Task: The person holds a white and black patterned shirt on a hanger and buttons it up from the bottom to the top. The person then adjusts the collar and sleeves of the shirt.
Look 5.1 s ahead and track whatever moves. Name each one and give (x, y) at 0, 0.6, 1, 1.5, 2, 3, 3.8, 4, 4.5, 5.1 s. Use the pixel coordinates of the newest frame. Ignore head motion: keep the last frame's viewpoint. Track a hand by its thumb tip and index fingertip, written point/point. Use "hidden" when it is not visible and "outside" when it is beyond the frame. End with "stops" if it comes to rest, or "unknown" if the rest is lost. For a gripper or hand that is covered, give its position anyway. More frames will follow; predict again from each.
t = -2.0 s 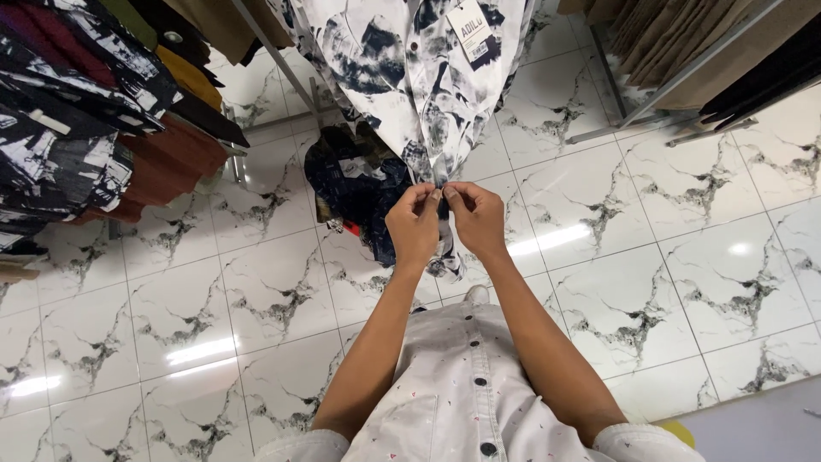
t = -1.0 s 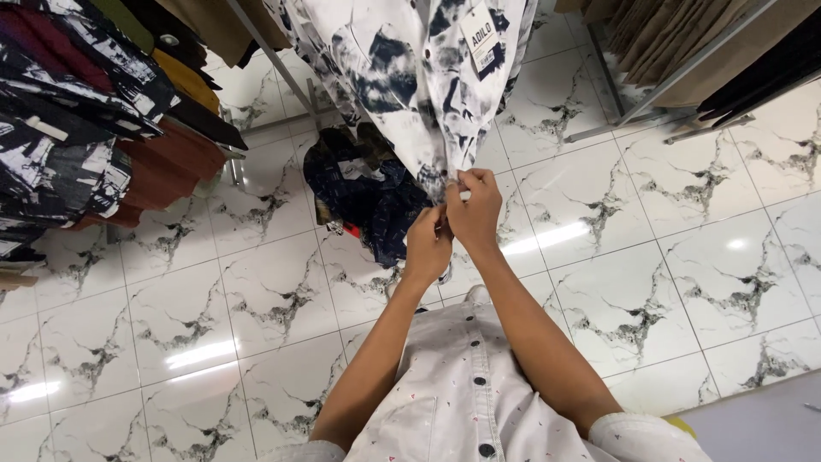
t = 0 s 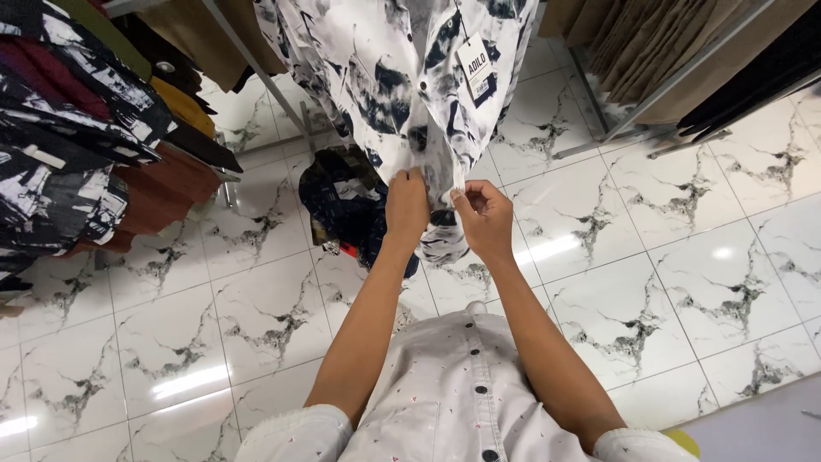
white and black patterned shirt on a hanger: (413, 92) (407, 88) (411, 94) (415, 92) (415, 93) (411, 81) (411, 87) (411, 88) (410, 87) (409, 75)
left hand: (421, 188)/(418, 187) (428, 186)/(435, 180) (434, 191)/(441, 184) (445, 195)/(443, 192) (434, 190)/(435, 186) (429, 182)/(433, 180) (428, 182)/(432, 179) (429, 183)/(434, 181) (432, 190)/(436, 178) (440, 244)/(435, 238)
right hand: (455, 194)/(457, 196) (438, 194)/(442, 191) (440, 196)/(443, 192) (442, 200)/(440, 192) (445, 198)/(442, 188) (437, 189)/(436, 179) (439, 179)/(433, 181) (442, 177)/(434, 184) (430, 180)/(437, 174) (452, 152)/(443, 150)

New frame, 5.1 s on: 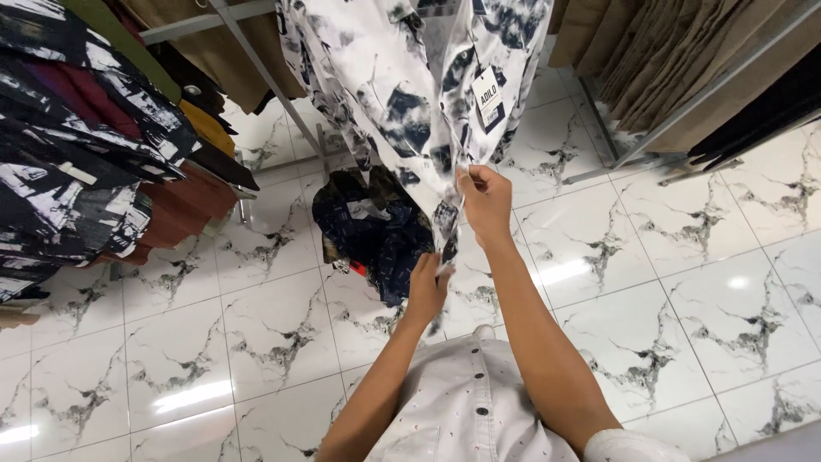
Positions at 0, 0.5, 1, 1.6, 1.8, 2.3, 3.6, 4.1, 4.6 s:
white and black patterned shirt on a hanger: (423, 103) (422, 103) (407, 78) (412, 79) (424, 76) (455, 71) (446, 72) stops
left hand: (449, 265)/(444, 259) (429, 242)/(424, 244) (437, 161)/(443, 158) (433, 165)/(437, 168) (445, 161)/(448, 161) (465, 156)/(468, 150) (460, 141)/(462, 140) (451, 141)/(451, 136) (458, 144)/(457, 138)
right hand: (463, 177)/(454, 175) (465, 163)/(460, 167) (458, 167)/(454, 173) (449, 173)/(452, 176) (454, 170)/(460, 172) (487, 161)/(475, 159) (471, 148)/(468, 137) (459, 146)/(460, 136) (475, 141)/(466, 136)

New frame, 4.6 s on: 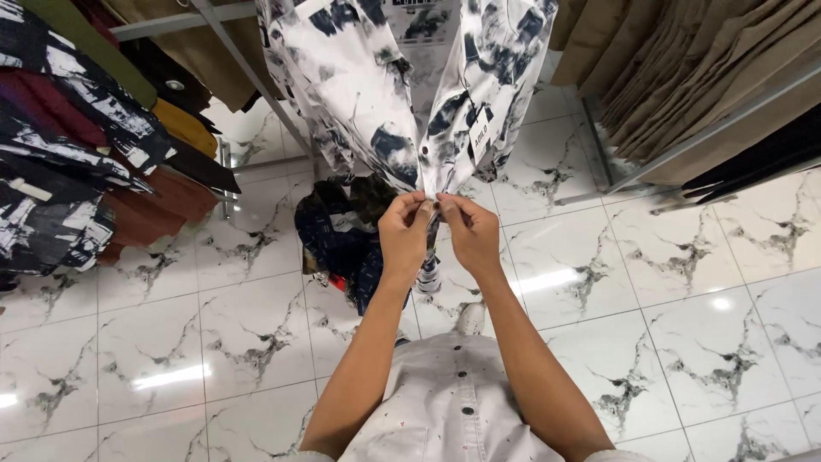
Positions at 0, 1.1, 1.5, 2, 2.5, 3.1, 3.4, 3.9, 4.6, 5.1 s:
white and black patterned shirt on a hanger: (417, 122) (413, 136) (409, 134) (405, 113) (411, 96) (408, 78) (417, 67) (433, 62) (424, 67) (425, 61)
left hand: (428, 203)/(429, 195) (425, 246)/(432, 236) (426, 248)/(423, 241) (409, 211)/(400, 205) (410, 163)/(414, 136) (401, 139)/(393, 93) (407, 110)/(406, 98) (422, 102)/(429, 98) (425, 105)/(430, 98) (439, 109)/(430, 97)
right hand: (447, 202)/(438, 195) (431, 214)/(437, 188) (415, 210)/(421, 175) (422, 210)/(424, 204) (424, 200)/(424, 183) (430, 133)/(437, 133) (436, 130)/(444, 133) (443, 113)/(448, 127) (440, 120)/(437, 121) (437, 117)/(438, 111)

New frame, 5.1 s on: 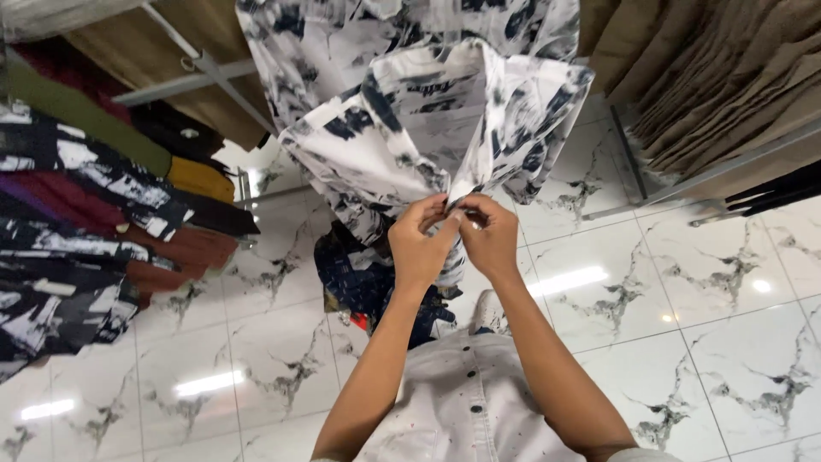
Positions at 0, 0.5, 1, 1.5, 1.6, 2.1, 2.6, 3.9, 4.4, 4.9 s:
left hand: (457, 213)/(446, 196) (436, 203)/(438, 196) (435, 205)/(438, 195) (439, 208)/(437, 197) (437, 207)/(437, 197) (433, 206)/(434, 200) (443, 211)/(438, 207) (425, 143)/(420, 149) (442, 126)/(450, 128) (435, 128)/(447, 129)
right hand: (455, 211)/(455, 205) (451, 209)/(447, 201) (444, 208)/(450, 195) (452, 201)/(447, 202) (462, 199)/(449, 203) (449, 204)/(443, 209) (457, 198)/(444, 206) (483, 151)/(484, 156) (455, 145)/(454, 145) (442, 138)/(446, 138)

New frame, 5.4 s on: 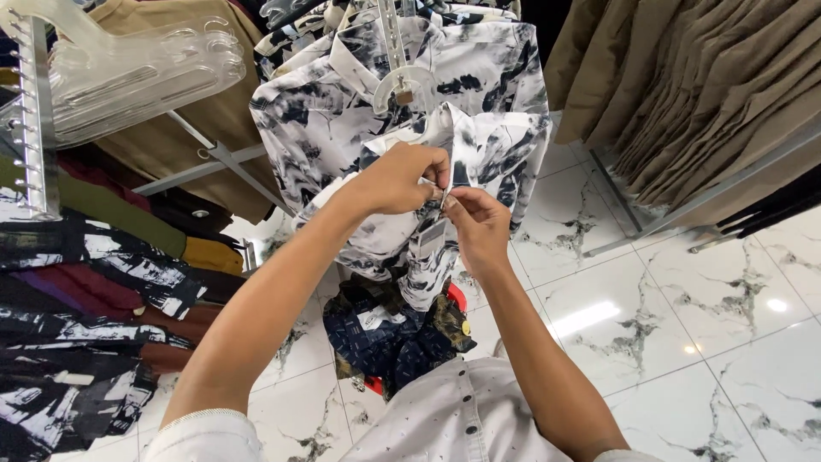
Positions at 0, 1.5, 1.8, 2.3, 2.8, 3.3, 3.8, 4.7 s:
left hand: (434, 192)/(444, 190) (437, 184)/(446, 198) (435, 184)/(441, 195) (388, 157)/(372, 135) (322, 231)/(310, 217) (277, 299)/(267, 291) (295, 336)/(289, 340) (429, 357)/(423, 353)
right hand: (444, 199)/(449, 189) (444, 192)/(451, 185) (455, 192)/(460, 177) (479, 140)/(468, 117) (539, 165)/(536, 155) (569, 184)/(574, 176) (586, 220)/(598, 224) (521, 310)/(515, 309)

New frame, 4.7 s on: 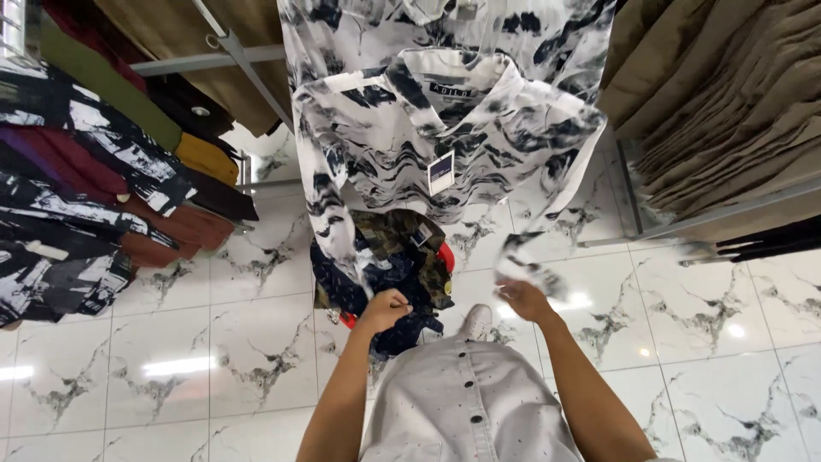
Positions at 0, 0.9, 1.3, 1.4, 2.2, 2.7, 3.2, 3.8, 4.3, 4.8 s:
white and black patterned shirt on a hanger: (446, 151) (455, 155) (454, 158) (458, 158) (500, 243) (570, 212) (498, 245) (493, 226) (471, 238) (454, 195)
left hand: (411, 309)/(406, 304) (388, 95)/(395, 72) (391, 105)/(398, 92) (392, 101)/(400, 87) (386, 200)/(382, 184) (395, 204)/(395, 188) (441, 212)/(432, 173) (437, 196)/(447, 175) (426, 225)/(385, 221) (415, 119)/(391, 127)
right hand: (512, 284)/(506, 282) (484, 71)/(485, 64) (486, 81)/(494, 59) (486, 84)/(500, 59) (562, 260)/(558, 255) (677, 195)/(685, 214) (574, 248)/(578, 254) (625, 207)/(622, 175) (680, 197)/(692, 170) (538, 109)/(536, 80)

